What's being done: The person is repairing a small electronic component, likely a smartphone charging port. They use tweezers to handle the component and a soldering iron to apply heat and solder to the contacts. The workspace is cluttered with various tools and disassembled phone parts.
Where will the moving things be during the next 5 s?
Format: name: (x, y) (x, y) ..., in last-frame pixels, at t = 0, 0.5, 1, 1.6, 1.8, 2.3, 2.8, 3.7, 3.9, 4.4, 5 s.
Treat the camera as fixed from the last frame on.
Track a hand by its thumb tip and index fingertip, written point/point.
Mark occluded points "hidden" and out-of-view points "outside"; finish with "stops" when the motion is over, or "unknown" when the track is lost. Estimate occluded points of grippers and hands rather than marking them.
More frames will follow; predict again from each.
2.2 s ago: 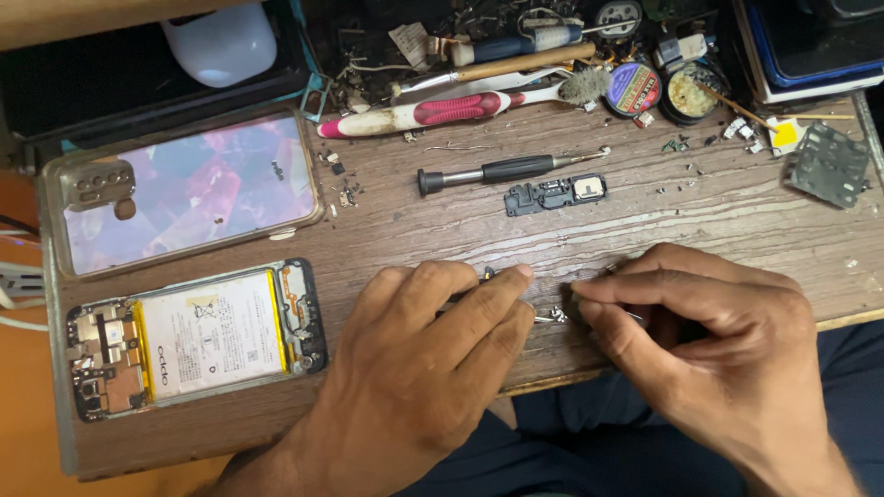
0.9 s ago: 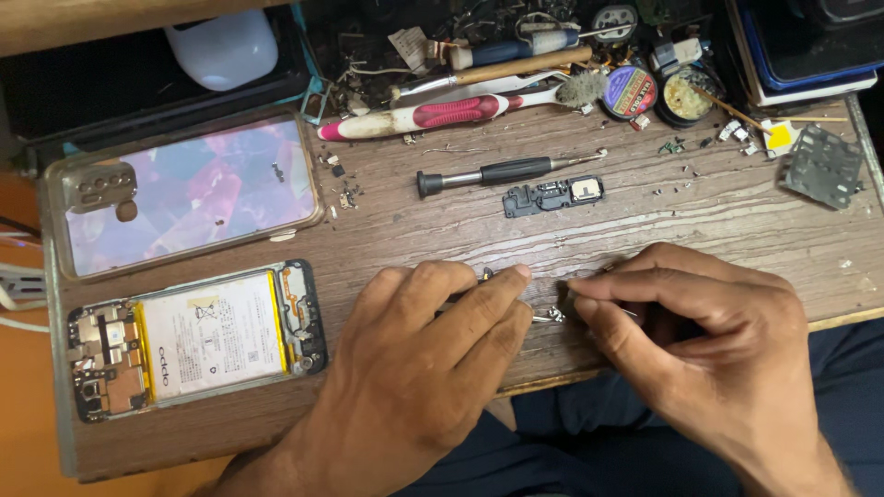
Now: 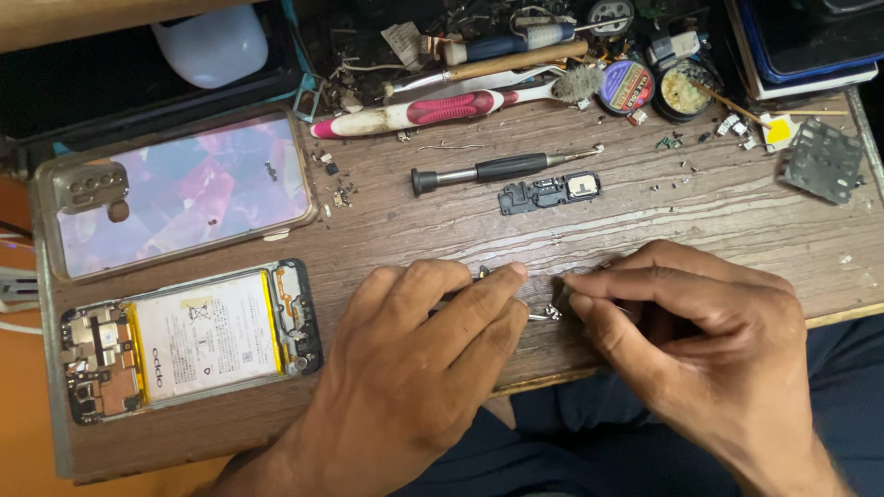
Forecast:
metal tweezers: (535, 318) (533, 318) (531, 320) (533, 319) (534, 319) (536, 319) (535, 317) (562, 380) (569, 397) (586, 384) (560, 311)
razor blade: (568, 294) (568, 296) (569, 295) (571, 299) (570, 300) (569, 297) (568, 296) (653, 264) (662, 262) (672, 265) (662, 269)
tiny metal charging port: (552, 312) (551, 313) (550, 315) (552, 314) (551, 315) (554, 313) (553, 313) (582, 328) (582, 328) hidden hidden
left hand: (504, 345)/(514, 309) (500, 349)/(514, 305) (501, 356)/(511, 308) (503, 356)/(513, 307) (501, 353)/(515, 309) (502, 348)/(515, 305) (500, 347)/(514, 303) (497, 340)/(520, 285) (587, 376)/(573, 340) (571, 350)/(590, 323) (554, 329)/(563, 301)
right hand: (583, 308)/(577, 282) (584, 305)/(576, 282) (585, 306)/(579, 284) (586, 309)/(580, 287) (589, 309)/(583, 287) (584, 310)/(577, 284) (588, 306)/(582, 280) (682, 276)/(679, 245) (684, 271)/(684, 236) (688, 276)/(687, 239) (687, 269)/(686, 232)

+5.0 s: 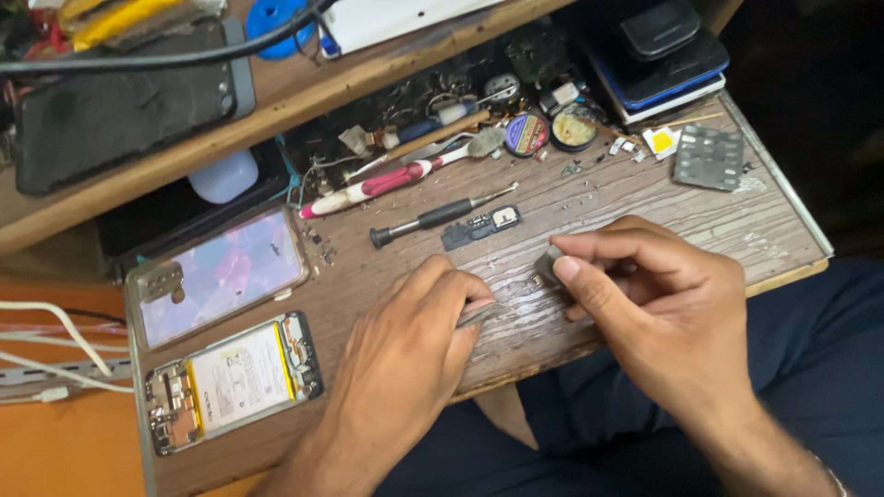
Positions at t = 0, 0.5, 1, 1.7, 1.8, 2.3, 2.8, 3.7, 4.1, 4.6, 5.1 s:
metal tweezers: (477, 313) (432, 356) (411, 395) (389, 397) (392, 399) (408, 402) (418, 392) (424, 397) stops
razor blade: (550, 268) (541, 336) (532, 414) (524, 376) (537, 376) (531, 384) (531, 379) (526, 379) (524, 377) (521, 380) (521, 384)
tiny metal charging port: hidden (506, 371) (487, 410) (460, 406) (466, 409) (489, 396) (498, 386) (503, 389) (502, 385) (502, 387) (505, 392)
left hand: (475, 329)/(476, 305) (484, 371)/(494, 386) (459, 405)/(482, 417) (437, 407)/(454, 405) (442, 412)/(459, 412) (469, 402)/(478, 406) (475, 392)/(489, 396) (483, 394)/(486, 401) stops
right hand: (567, 264)/(562, 236) (593, 346)/(593, 328) (528, 412)/(523, 370) (536, 400)/(543, 339) (541, 390)/(556, 337) (557, 388)/(561, 363) (549, 387)/(555, 361) (539, 384)/(544, 364) (547, 384)/(552, 364) (542, 387)/(547, 366) (536, 384)/(541, 363)

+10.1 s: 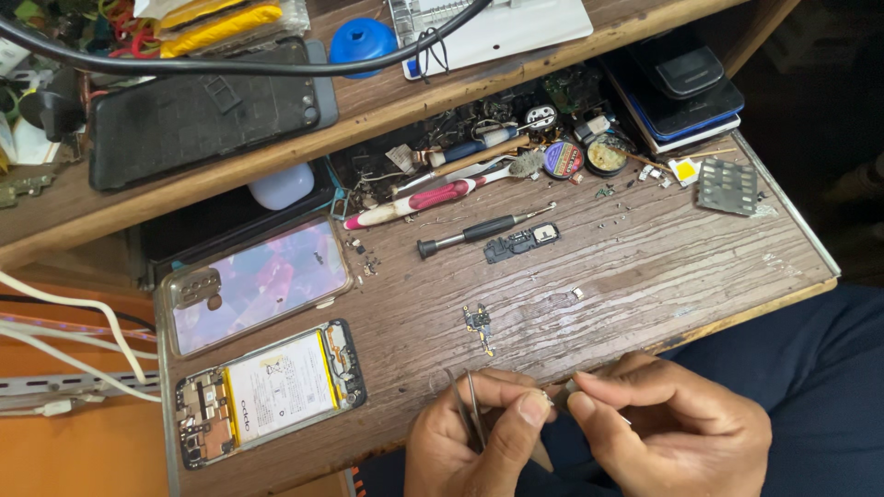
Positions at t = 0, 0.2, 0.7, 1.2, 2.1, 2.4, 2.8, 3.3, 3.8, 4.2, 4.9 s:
metal tweezers: (471, 413) (471, 413) (457, 406) (465, 436) (348, 405) (351, 404) (349, 401) (344, 402) (357, 392) (346, 392) (368, 349)
razor blade: (565, 393) (567, 391) (689, 267) (668, 281) stops
tiny metal charging port: (548, 399) (549, 399) (540, 390) (554, 425) hidden hidden hidden hidden hidden hidden (496, 330)
black precision screwdriver: (486, 228) (486, 228) (486, 228) (486, 228) (428, 178) (418, 181) (436, 179) stops
black phone speaker module: (521, 242) (521, 242) (521, 242) (521, 242) (521, 242) (521, 242) (521, 242) (521, 242) (510, 246) (441, 232) (441, 232)
thin piece of solder wire: hidden hidden hidden hidden (411, 231) (411, 231) (423, 228) hidden hidden hidden (587, 249)
left hand: (527, 404)/(531, 408) (526, 404)/(530, 409) (519, 394)/(525, 405) (535, 433)/(534, 436) (440, 379)/(446, 384) (444, 378)/(447, 384) (440, 374)/(446, 379) (430, 374)/(435, 376) (442, 366)/(447, 368) (433, 360)/(441, 360) (415, 344)/(452, 331)
right hand: (578, 398)/(587, 380) (586, 387)/(594, 372) (691, 298)/(688, 271) (561, 436)/(565, 398) (462, 181)/(445, 176) (453, 190)/(437, 184) (433, 237)/(446, 223) (536, 262)/(545, 227) (552, 266)/(555, 244) (476, 280)/(472, 259) (520, 343)/(509, 319)

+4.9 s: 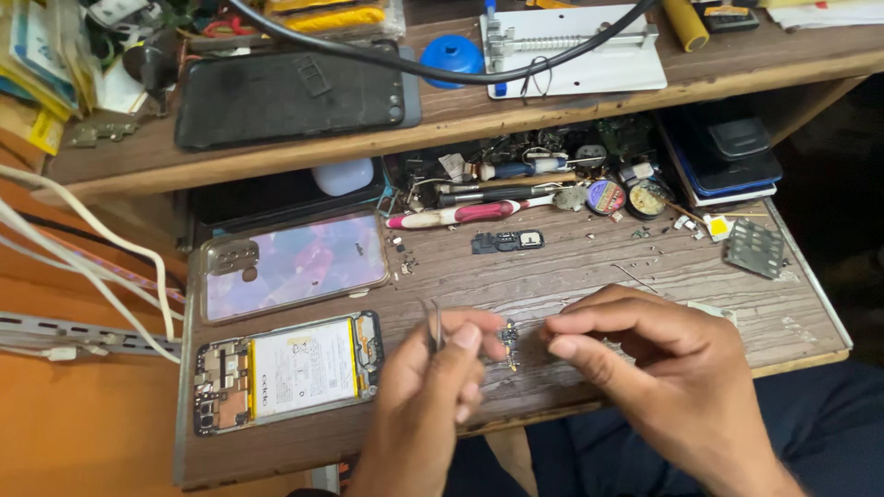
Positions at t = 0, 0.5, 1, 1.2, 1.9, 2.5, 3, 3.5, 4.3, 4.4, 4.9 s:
metal tweezers: (435, 331) (466, 283) (424, 307) stops
tiny metal charging port: (546, 335) (626, 362) (651, 376) (651, 375) hidden hidden hidden hidden hidden hidden hidden
small charging circuit board: (510, 338) (510, 338) (503, 333) (503, 336) (500, 342) (606, 320) hidden hidden hidden hidden hidden
wooden flux applicator stick: (684, 211) (684, 211) (684, 211) (684, 211) (684, 211) (662, 184) (669, 191) (657, 191) (656, 188) (656, 188) (656, 176)
left hand: (465, 338)/(496, 333) (434, 340)/(445, 257) (507, 359)/(511, 308) (512, 364)/(512, 312) (490, 347)/(486, 320) (601, 321)/(631, 273) (600, 244)/(647, 206) (596, 241)/(625, 218) (598, 252)/(605, 247) (598, 249)/(606, 245) (602, 241)/(612, 232)
right hand: (567, 350)/(560, 327) (635, 379)/(632, 349) (669, 390)/(666, 369) (660, 386)/(657, 364) (658, 270)/(664, 242) (701, 220)/(701, 195) (728, 185)/(731, 180) (715, 182)/(695, 170) (710, 185)/(683, 173) (704, 185)/(682, 176) (723, 186)/(690, 170)

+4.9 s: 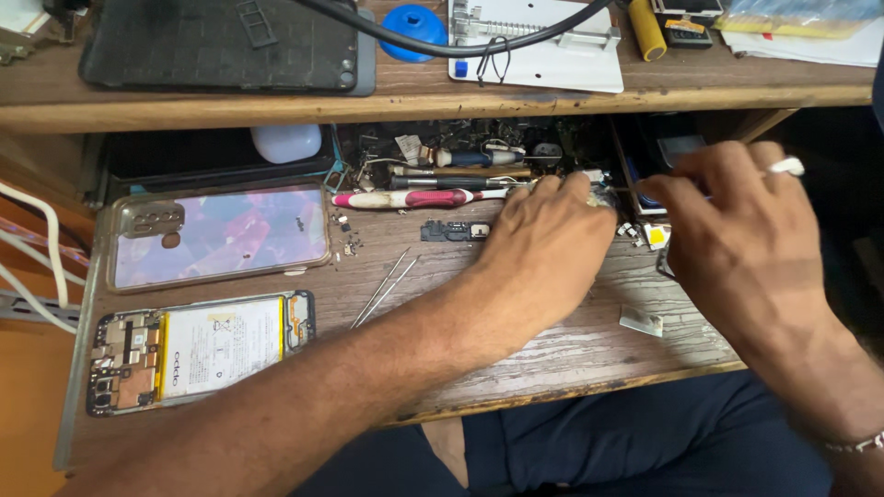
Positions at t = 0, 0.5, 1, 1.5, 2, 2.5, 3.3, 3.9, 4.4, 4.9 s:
small charging circuit board: hidden (564, 279) (558, 334) stops
wooden flux applicator stick: (623, 189) (690, 276) (605, 344) (615, 349) (604, 349) (605, 348) (612, 357) (608, 348) (597, 350) (601, 346)
left hand: (568, 246)/(578, 238) (554, 262)/(565, 252) (558, 314)/(568, 296) (557, 311)/(569, 297) (557, 307)/(571, 299) stops
right hand: (686, 204)/(659, 185) (715, 275)/(718, 279) (650, 355)/(656, 342) (658, 352)/(672, 341) (646, 355)/(659, 352) (646, 354)/(659, 351) (648, 364)/(668, 360) (646, 348)/(657, 342) (637, 358)/(646, 344) (651, 361)/(663, 350)

